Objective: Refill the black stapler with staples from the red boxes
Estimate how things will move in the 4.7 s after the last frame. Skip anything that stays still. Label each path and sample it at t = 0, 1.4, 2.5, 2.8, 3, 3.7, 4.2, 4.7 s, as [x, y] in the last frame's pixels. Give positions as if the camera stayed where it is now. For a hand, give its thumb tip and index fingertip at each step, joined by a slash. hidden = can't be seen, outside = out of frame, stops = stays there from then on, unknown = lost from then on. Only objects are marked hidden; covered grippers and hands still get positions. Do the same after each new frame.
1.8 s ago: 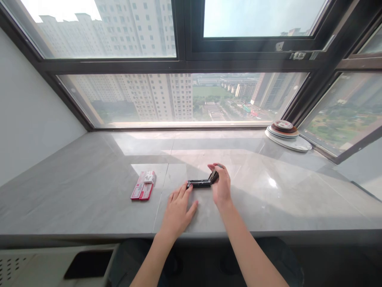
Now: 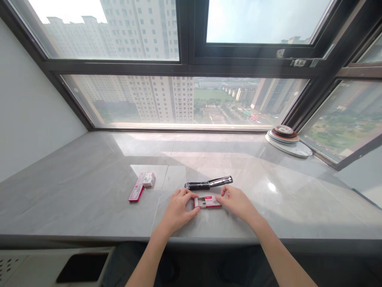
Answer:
red staple box: [210, 202] [202, 204] [203, 209] stops
left hand: [198, 208]/[200, 199] [190, 189]/[187, 180] [195, 196]/[195, 190] [195, 195]/[196, 193] [196, 195]/[196, 194] [193, 196]/[195, 192] [194, 196]/[196, 194] [196, 200]/[196, 193]
right hand: [217, 197]/[221, 198] [201, 201]/[200, 199] [198, 192]/[195, 193] [200, 192]/[196, 191] [206, 188]/[205, 194] [200, 189]/[203, 195] [200, 188]/[201, 194] [202, 190]/[205, 195]

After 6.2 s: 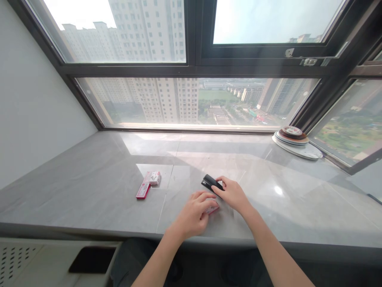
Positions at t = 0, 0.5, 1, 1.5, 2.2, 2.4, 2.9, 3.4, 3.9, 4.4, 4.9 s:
black stapler: [212, 184] [211, 192] [210, 192] [210, 193] stops
red staple box: [213, 207] [203, 199] [206, 204] [206, 204] [206, 204] [206, 204] [206, 204] [206, 204] [206, 204] [206, 204] [203, 207]
red staple box: [143, 191] [143, 191] [142, 190] [186, 198] [204, 200] [205, 201] [205, 201] [205, 201] [205, 201] [205, 201] [203, 205]
red staple box: [147, 178] [147, 178] [147, 178] [147, 178] [147, 178] [145, 184] [140, 200] [200, 197] [203, 199] stops
small white patterned box: [155, 178] [155, 178] [155, 178] [155, 178] [155, 178] [155, 178] [155, 178] [155, 178] [155, 178] [167, 180] [201, 186]
left hand: [201, 215]/[220, 209] [198, 208]/[203, 186] [146, 191]/[134, 185] [187, 205]/[187, 191] [209, 214]/[209, 186] [159, 171]/[162, 164] [140, 210]/[144, 191] [203, 208]/[204, 190] [214, 217]/[210, 191] [168, 173]/[167, 177] [198, 184]/[199, 188]
right hand: [216, 187]/[216, 184] [213, 195]/[211, 190] [212, 196]/[212, 191] [212, 197]/[211, 191] [212, 199]/[211, 193] [213, 199]/[212, 192] [212, 198]/[212, 192] [211, 199]/[211, 193] [211, 199]/[211, 192] [209, 216]/[219, 192] [208, 213]/[205, 199]

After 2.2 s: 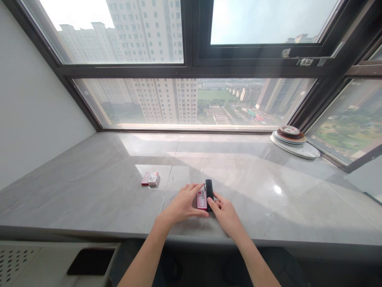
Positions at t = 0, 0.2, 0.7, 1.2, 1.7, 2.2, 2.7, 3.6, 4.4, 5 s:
black stapler: [209, 194] [208, 194] [208, 194] [208, 194] [209, 194] [209, 197] [208, 195] [273, 185] stops
red staple box: [202, 206] [202, 206] [202, 206] [202, 206] [202, 206] [202, 206] [199, 207] [267, 195] [263, 194] [263, 194]
red staple box: [202, 199] [202, 201] [202, 201] [202, 201] [202, 201] [202, 201] [200, 204] [267, 191] [263, 191] [263, 191]
red staple box: [146, 179] [143, 186] [139, 201] [198, 197] [201, 199] [201, 199] [201, 200] [267, 188] stops
small white patterned box: [154, 179] [154, 179] [154, 179] [154, 179] [154, 179] [165, 180] [199, 186] [258, 176] [254, 176] [254, 176]
left hand: [207, 213]/[207, 186] [157, 171]/[160, 164] [139, 211]/[143, 192] [201, 207]/[202, 190] [212, 217]/[208, 191] [166, 173]/[165, 177] [196, 184]/[198, 187] [254, 176]/[244, 168] unknown
right hand: [210, 198]/[209, 192] [210, 199]/[210, 192] [210, 198]/[210, 192] [209, 199]/[209, 192] [209, 198]/[209, 192] [207, 216]/[217, 192] [206, 213]/[203, 198] [277, 200]/[274, 186] [210, 199]/[210, 184] [210, 199]/[210, 184]

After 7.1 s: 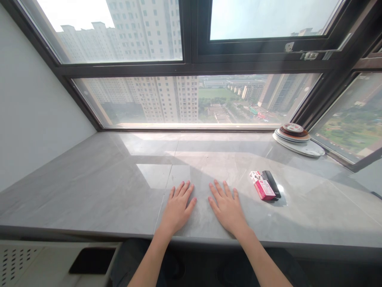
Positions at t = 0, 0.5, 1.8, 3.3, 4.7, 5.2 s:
black stapler: [272, 185] [272, 185] [253, 185] [225, 201] [195, 193] [213, 193]
red staple box: [265, 195] [265, 195] [244, 196] [196, 212] stops
red staple box: [266, 191] [266, 191] [245, 192] [172, 179] stops
red staple box: [267, 187] [267, 187] [246, 187] [165, 177] [156, 195] [156, 195]
small white patterned box: [255, 176] [255, 176] [240, 176] [188, 176] stops

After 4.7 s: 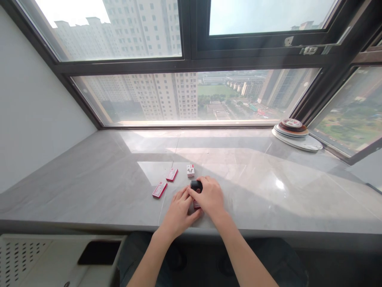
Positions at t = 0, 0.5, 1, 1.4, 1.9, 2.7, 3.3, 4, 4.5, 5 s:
black stapler: [196, 187] [214, 186] [215, 185] [215, 185] [215, 185] [215, 185] [215, 185] [210, 183] [198, 181] [211, 184]
red staple box: [196, 204] [196, 204] [199, 203] [208, 201] [198, 201] [208, 200] [204, 198] stops
left hand: [200, 210]/[202, 193] [196, 209]/[199, 195] [197, 208]/[199, 199] [196, 208]/[197, 197] [197, 208]/[198, 195] [191, 199]/[191, 197] [198, 198]/[199, 190] [206, 204]/[200, 189] [205, 203]/[199, 194] [202, 204]/[200, 197]
right hand: [192, 188]/[196, 183] [238, 178]/[228, 179] [206, 198]/[207, 205] [217, 194]/[218, 193] [196, 185]/[197, 187] [219, 197]/[221, 202] [231, 189]/[236, 184] [219, 176]/[219, 174] [195, 184]/[202, 182] [207, 182]/[213, 183]

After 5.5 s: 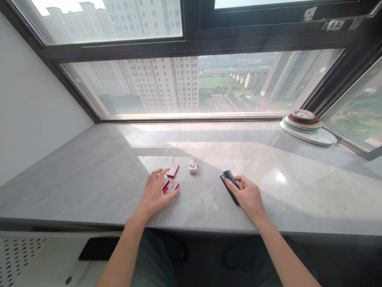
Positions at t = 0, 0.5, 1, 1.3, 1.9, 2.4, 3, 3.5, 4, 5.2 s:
black stapler: [231, 187] [232, 186] [219, 188] [187, 180] [155, 173] stops
red staple box: [173, 188] hidden hidden hidden hidden [147, 181] stops
red staple box: [173, 170] [178, 165] hidden hidden hidden hidden [144, 167] stops
red staple box: [165, 186] hidden hidden hidden hidden [139, 181] stops
small white patterned box: [193, 166] [193, 166] [193, 170] [179, 171] [150, 166] stops
left hand: [175, 189]/[170, 170] [188, 177]/[181, 161] [196, 178]/[197, 169] [179, 181]/[183, 171] [147, 174]/[154, 166] [143, 176]/[146, 168] [206, 192]/[204, 175] [205, 190]/[204, 175] [210, 194]/[205, 175] [210, 196]/[203, 175]
right hand: [229, 180]/[234, 186] [231, 179]/[234, 185] [219, 183]/[216, 181] [185, 176]/[184, 177] [159, 173]/[161, 165] [232, 188]/[231, 173] [229, 187]/[229, 172] stops

